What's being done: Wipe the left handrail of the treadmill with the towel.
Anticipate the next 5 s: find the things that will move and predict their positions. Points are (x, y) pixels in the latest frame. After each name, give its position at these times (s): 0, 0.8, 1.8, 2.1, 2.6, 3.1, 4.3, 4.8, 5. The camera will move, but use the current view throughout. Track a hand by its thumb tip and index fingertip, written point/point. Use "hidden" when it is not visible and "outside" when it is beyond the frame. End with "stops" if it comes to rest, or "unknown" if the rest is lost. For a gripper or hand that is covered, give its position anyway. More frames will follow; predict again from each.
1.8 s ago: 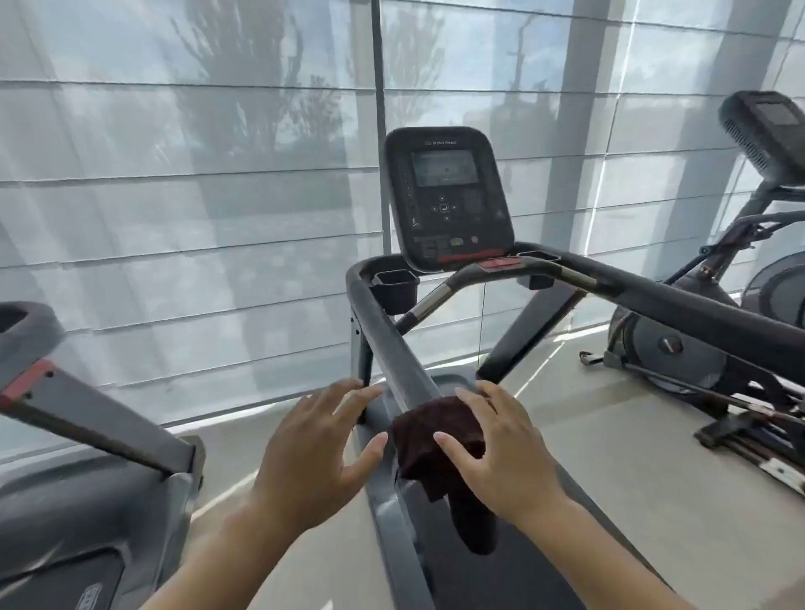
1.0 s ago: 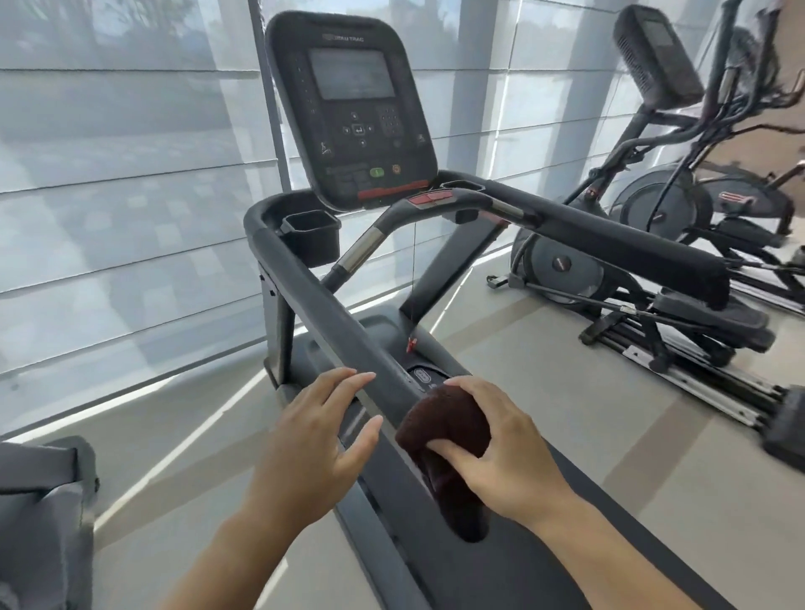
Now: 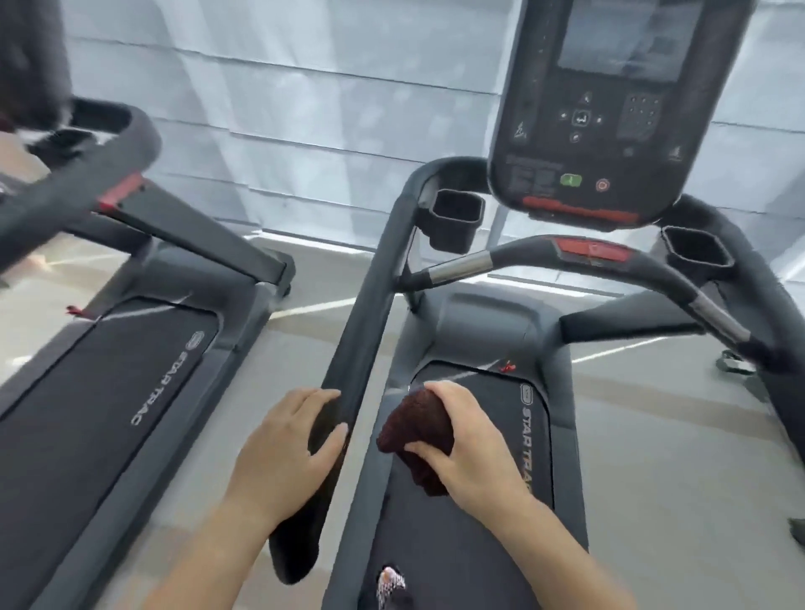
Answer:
dark brown towel: (415, 430) (326, 359) (306, 418) (310, 397) (324, 388) (358, 327) (350, 328) (350, 313) (349, 313)
left hand: (342, 426)/(341, 391) (281, 422)/(269, 410) (276, 511)/(272, 492) (304, 508)/(283, 479) (311, 462)/(299, 447) (327, 380)/(326, 376) (328, 363)/(333, 381) stops
right hand: (406, 443)/(418, 387) (312, 376)/(306, 340) (278, 432)/(293, 391) (288, 397)/(302, 364) (304, 394)/(316, 362) (350, 339)/(334, 318) (343, 343)/(327, 324) (343, 319)/(329, 300) (338, 326)/(333, 293)

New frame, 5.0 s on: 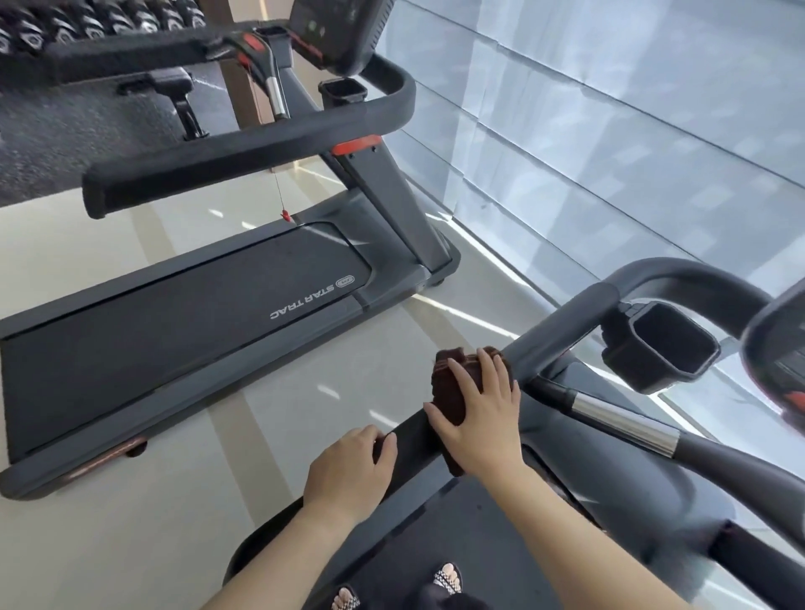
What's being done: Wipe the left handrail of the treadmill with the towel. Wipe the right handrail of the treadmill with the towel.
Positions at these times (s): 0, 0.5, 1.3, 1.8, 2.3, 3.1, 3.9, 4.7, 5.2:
dark brown towel: (450, 392) (485, 366) (529, 329) (559, 317) (572, 303) (612, 299) (629, 314) (676, 312) (673, 355)
left hand: (391, 432)/(388, 442) (436, 394)/(436, 413) (493, 359)/(488, 383) (520, 337)/(515, 358) (536, 330)/(524, 348) (545, 324)/(533, 332) (590, 303)/(584, 298) (604, 293)/(586, 291) (603, 293)/(581, 293)
right hand: (428, 399)/(449, 358) (472, 378)/(482, 356) (519, 329)/(522, 313) (551, 317)/(557, 299) (562, 301)/(566, 283) (605, 299)/(610, 280) (617, 318)/(633, 300) (673, 307)/(686, 300) (665, 351)/(679, 344)

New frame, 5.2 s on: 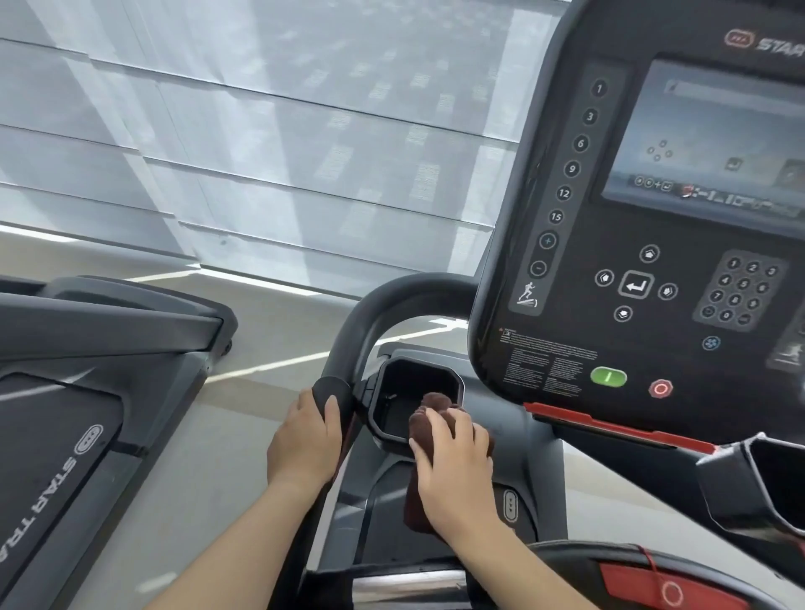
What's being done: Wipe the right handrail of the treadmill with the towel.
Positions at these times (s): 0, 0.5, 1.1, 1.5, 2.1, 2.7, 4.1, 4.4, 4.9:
dark brown towel: (424, 433) (400, 426) (399, 430) (454, 441) (418, 463) (423, 383) (375, 432) (410, 437) (441, 448)
right hand: (415, 437)/(424, 409) (393, 433)/(404, 399) (394, 454)/(398, 411) (453, 424)/(473, 401) (432, 425)/(470, 405) (411, 384)/(434, 345) (366, 442)/(382, 393) (398, 457)/(414, 411) (426, 434)/(438, 392)

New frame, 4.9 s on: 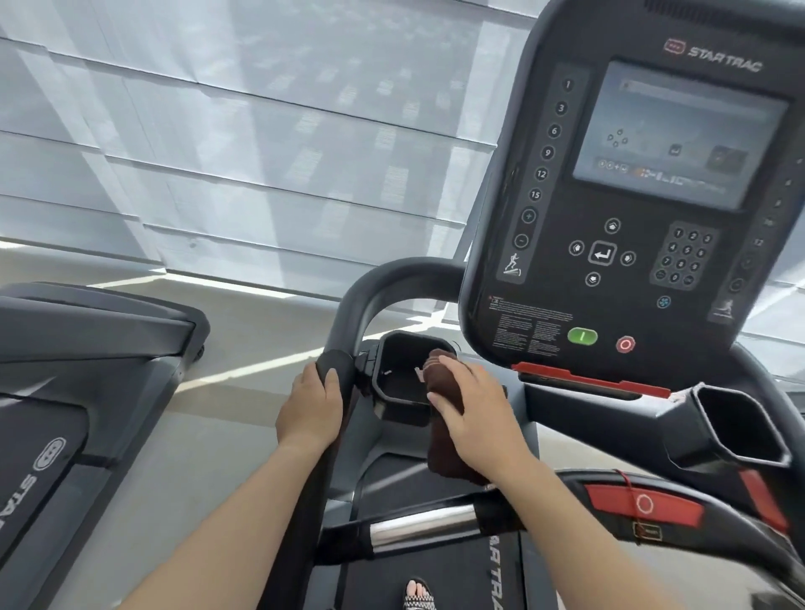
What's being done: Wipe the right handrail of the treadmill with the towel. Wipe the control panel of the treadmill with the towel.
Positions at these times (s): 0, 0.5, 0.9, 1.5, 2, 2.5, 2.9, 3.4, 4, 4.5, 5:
dark brown towel: (444, 402) (400, 493) (410, 507) (358, 530) (495, 508) (545, 535) (544, 504) (564, 492) (655, 497) (700, 516) (760, 528)
left hand: (328, 369)/(318, 367) (312, 476)/(288, 440) (302, 528)/(273, 487) (304, 527)/(271, 487) (300, 529)/(271, 489) (362, 524)/(357, 478) (470, 502)/(464, 524) (467, 498)/(468, 503) (498, 472)/(493, 504) (615, 464)/(590, 489) (681, 478)/(650, 503)
right hand: (430, 391)/(438, 355) (384, 490)/(380, 457) (395, 516)/(395, 484) (356, 584)/(362, 552) (474, 515)/(485, 477) (530, 546)/(535, 500) (535, 517)/(537, 476) (553, 496)/(549, 463) (640, 494)/(652, 466) (684, 521)/(695, 483) (747, 524)/(745, 492)

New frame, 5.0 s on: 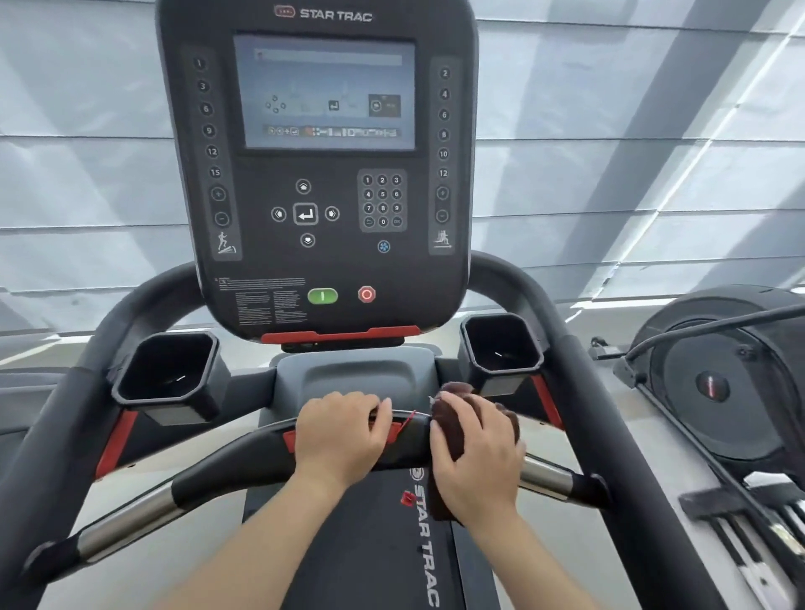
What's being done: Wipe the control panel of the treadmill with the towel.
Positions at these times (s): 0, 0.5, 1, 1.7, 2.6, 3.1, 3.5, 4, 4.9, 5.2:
dark brown towel: (449, 428) (479, 438) (562, 474) (552, 471) (514, 433) (464, 351) (460, 341) (470, 319) (524, 304) (506, 332)
left hand: (383, 402)/(365, 434) (381, 392)/(371, 421) (433, 395)/(418, 416) (466, 415)/(450, 438) (434, 346)/(422, 368) (412, 344)/(423, 315) (406, 356)/(427, 323) (416, 255)/(430, 225) (420, 240)/(440, 205) (420, 240)/(440, 206)
right hand: (435, 427)/(440, 400) (461, 430)/(459, 410) (549, 467)/(544, 441) (540, 464)/(540, 440) (500, 414)/(494, 399) (449, 360)/(461, 338) (447, 356)/(461, 334) (463, 309)/(469, 294) (527, 280)/(525, 268) (503, 324)/(503, 306)

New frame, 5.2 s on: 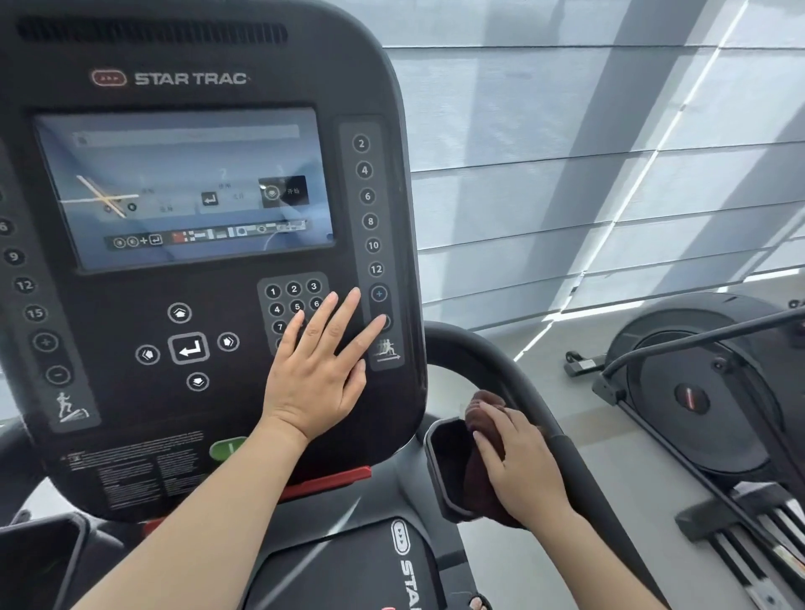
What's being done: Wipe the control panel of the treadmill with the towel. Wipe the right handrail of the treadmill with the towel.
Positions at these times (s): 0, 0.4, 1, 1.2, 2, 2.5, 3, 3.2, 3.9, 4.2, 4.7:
dark brown towel: (482, 447) (486, 415) (492, 461) (483, 447) (444, 408) (423, 454) (426, 474) (474, 496) (500, 480) (579, 489) (550, 483)
left hand: (358, 353)/(378, 309) (357, 353)/(378, 309) (358, 353)/(377, 309) (359, 354)/(378, 310) (356, 354)/(378, 309) (358, 355)/(378, 309) (357, 355)/(379, 310) (358, 354)/(379, 309) (357, 355)/(374, 311) (404, 436)/(414, 383) (445, 534)/(450, 481)
right hand: (478, 437)/(475, 410) (495, 385)/(486, 370) (463, 465)/(482, 432) (470, 444)/(472, 418) (431, 404)/(426, 390) (402, 455)/(417, 422) (414, 477)/(417, 441) (475, 515)/(477, 470) (487, 493)/(494, 459) (573, 479)/(582, 444) (538, 487)/(546, 452)

